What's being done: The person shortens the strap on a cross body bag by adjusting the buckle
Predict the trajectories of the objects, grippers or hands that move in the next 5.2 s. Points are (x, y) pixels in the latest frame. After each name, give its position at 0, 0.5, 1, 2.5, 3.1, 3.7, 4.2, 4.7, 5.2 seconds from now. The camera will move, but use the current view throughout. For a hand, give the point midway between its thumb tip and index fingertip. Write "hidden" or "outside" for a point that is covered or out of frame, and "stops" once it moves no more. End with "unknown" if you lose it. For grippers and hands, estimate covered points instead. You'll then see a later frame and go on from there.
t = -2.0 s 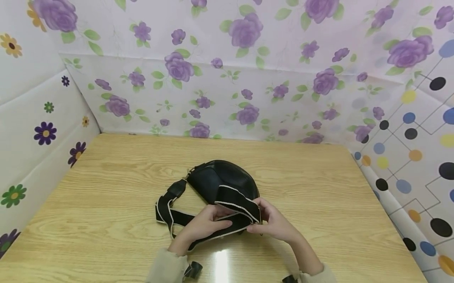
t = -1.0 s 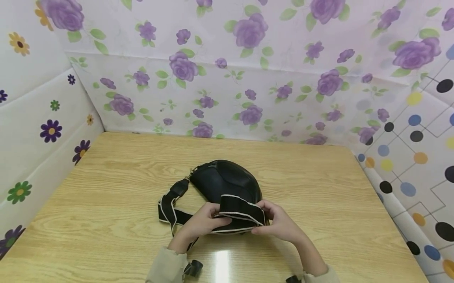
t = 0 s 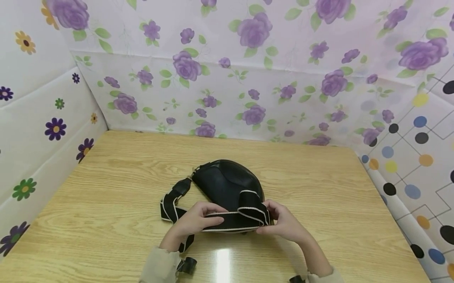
left hand: (224, 214) (222, 216) (225, 216) (225, 219) (221, 219) (217, 221) (223, 223) (230, 222) (227, 220)

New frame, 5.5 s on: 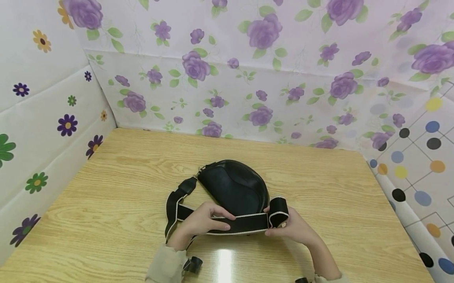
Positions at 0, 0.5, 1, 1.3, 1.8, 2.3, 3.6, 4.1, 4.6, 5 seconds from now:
left hand: (230, 220) (226, 220) (222, 220) (220, 221) (216, 220) (212, 221) (203, 222) (200, 221) (197, 222) (193, 222)

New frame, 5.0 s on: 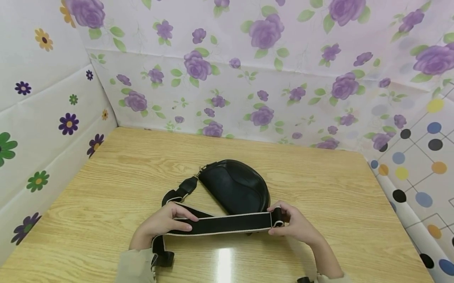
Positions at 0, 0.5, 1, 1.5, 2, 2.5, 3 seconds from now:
left hand: (194, 221) (190, 221) (187, 222) (183, 223) (183, 224) (183, 227) (183, 234)
right hand: (265, 219) (266, 220) (267, 220) (268, 221) (269, 224) (266, 228) (264, 236)

